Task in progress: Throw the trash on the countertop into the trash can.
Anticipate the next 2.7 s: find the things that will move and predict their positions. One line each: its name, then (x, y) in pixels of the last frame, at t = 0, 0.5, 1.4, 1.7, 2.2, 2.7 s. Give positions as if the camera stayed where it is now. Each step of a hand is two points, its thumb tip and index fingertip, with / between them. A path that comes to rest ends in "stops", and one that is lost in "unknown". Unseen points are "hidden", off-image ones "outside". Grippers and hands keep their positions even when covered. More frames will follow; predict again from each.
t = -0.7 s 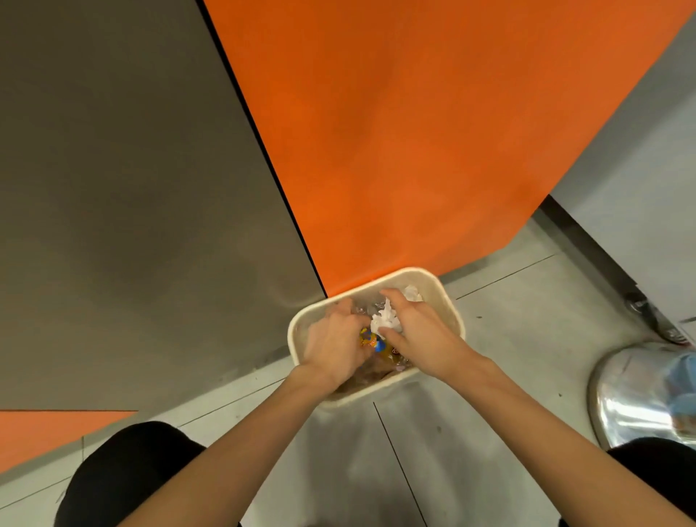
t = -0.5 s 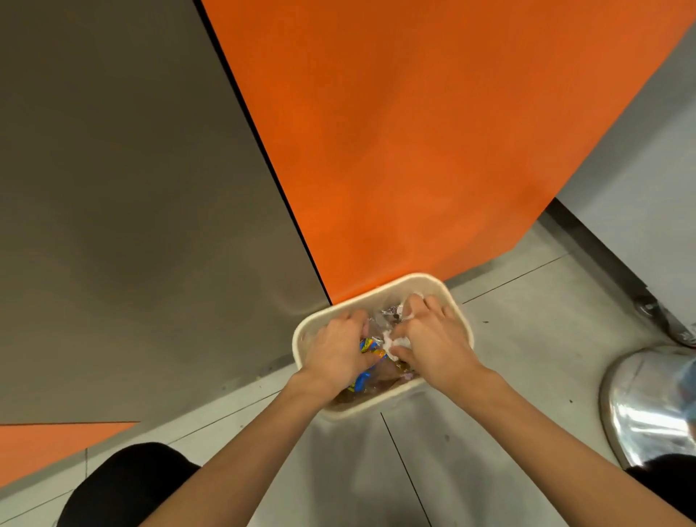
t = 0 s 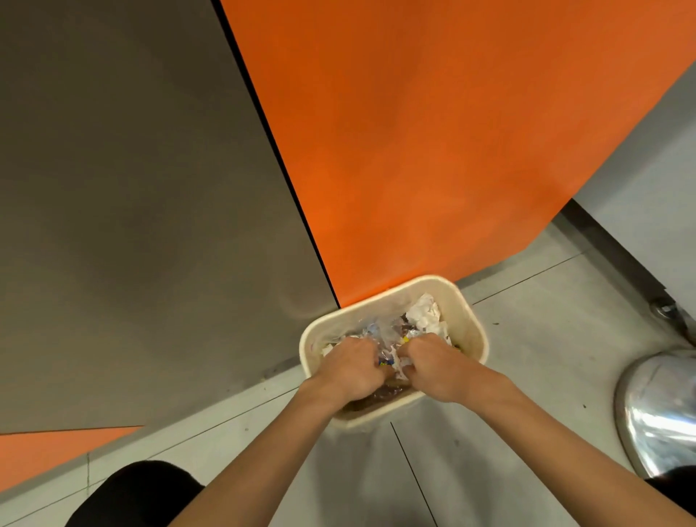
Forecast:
bunch of crumpled tissues and colorful wrappers: (391, 350) (394, 361) (377, 361) (375, 356) (359, 355) (357, 361)
left hand: (381, 366)/(372, 372) (372, 372)/(370, 366) (327, 396)/(318, 331) (326, 398)/(320, 328) (319, 381)/(317, 329) (323, 367)/(321, 324)
right hand: (413, 366)/(417, 376) (402, 338)/(396, 340) (366, 390)/(381, 345) (371, 390)/(384, 384) (377, 363)/(357, 329) (364, 372)/(353, 370)

